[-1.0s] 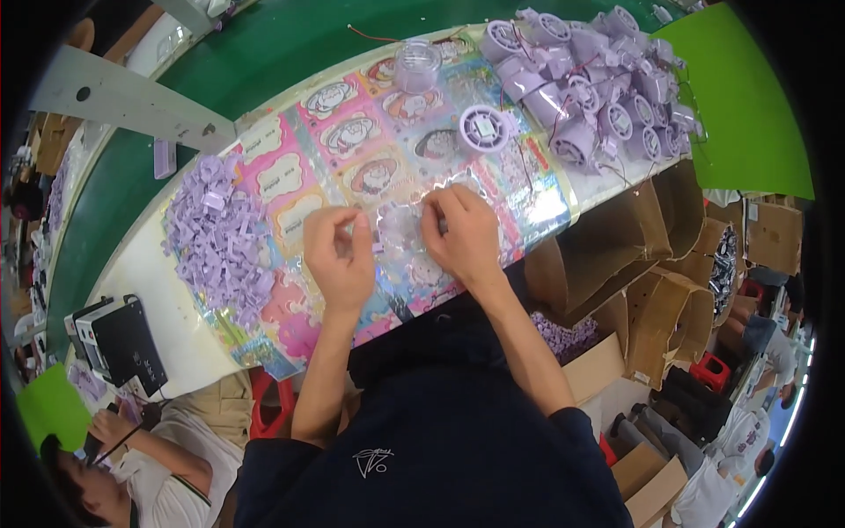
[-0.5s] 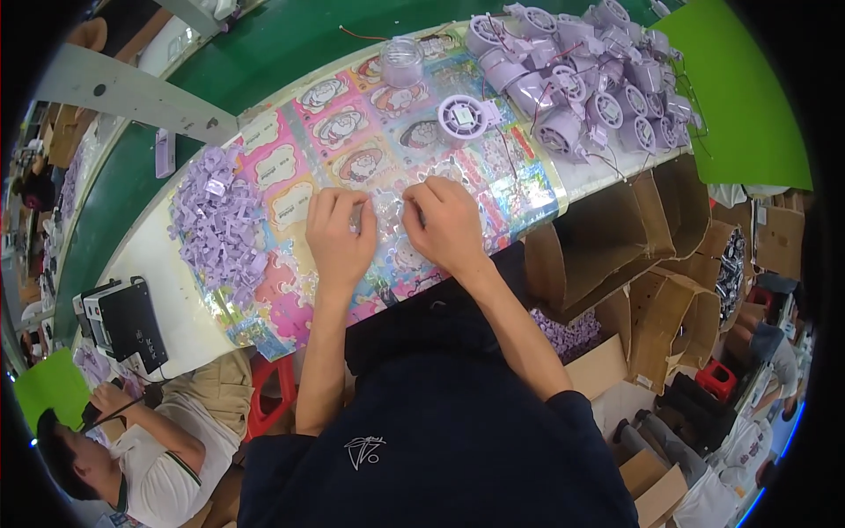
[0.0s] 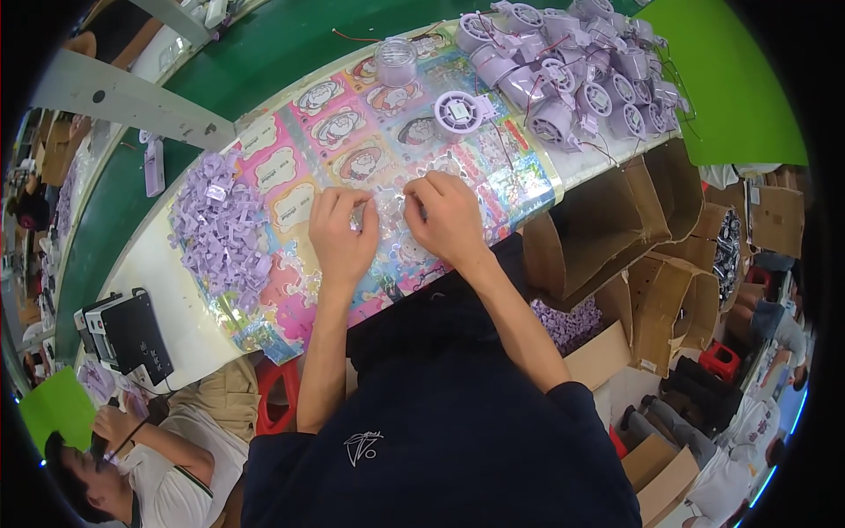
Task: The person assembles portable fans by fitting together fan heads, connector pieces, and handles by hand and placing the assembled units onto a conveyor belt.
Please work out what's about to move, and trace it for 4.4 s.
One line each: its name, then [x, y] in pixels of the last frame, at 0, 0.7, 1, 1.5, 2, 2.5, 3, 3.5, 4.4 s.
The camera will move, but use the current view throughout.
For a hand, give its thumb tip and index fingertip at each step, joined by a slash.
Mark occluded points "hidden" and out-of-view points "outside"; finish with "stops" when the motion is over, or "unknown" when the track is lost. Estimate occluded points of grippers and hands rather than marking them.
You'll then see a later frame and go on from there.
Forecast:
purple fan head: hidden hidden hidden outside outside outside [360, 3] [314, 194] [377, 237]
small purple connector piece: [358, 220] [358, 220] [358, 220] [358, 220] [387, 168] [391, 166] [395, 164] [400, 162] [424, 225]
right hand: [411, 198]/[412, 193] [412, 199]/[412, 193] [413, 200]/[411, 192] [396, 230]/[393, 220] [392, 183]/[403, 168] [402, 182]/[404, 174] [397, 184]/[401, 167] [397, 176]/[405, 146] [423, 242]/[418, 210]

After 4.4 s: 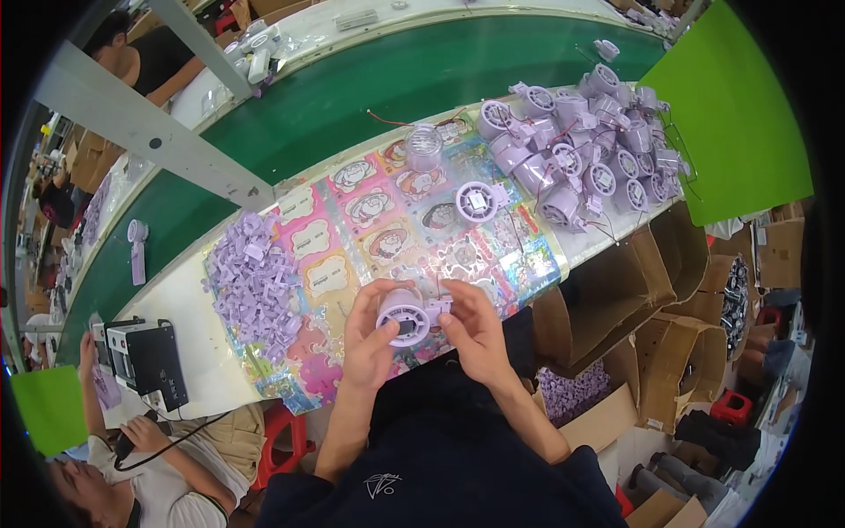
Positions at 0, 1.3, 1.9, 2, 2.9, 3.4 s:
purple fan head: [403, 318] [485, 343] [541, 455] [538, 456] hidden hidden
small purple connector piece: [441, 306] [508, 342] hidden hidden hidden hidden
left hand: [391, 319]/[386, 280] [489, 346]/[500, 322] [399, 271]/[399, 266] stops
right hand: [439, 318]/[436, 289] [502, 356]/[512, 340] [539, 463]/[533, 472] [529, 469]/[524, 475] [469, 489]/[464, 485] [502, 486]/[502, 491]

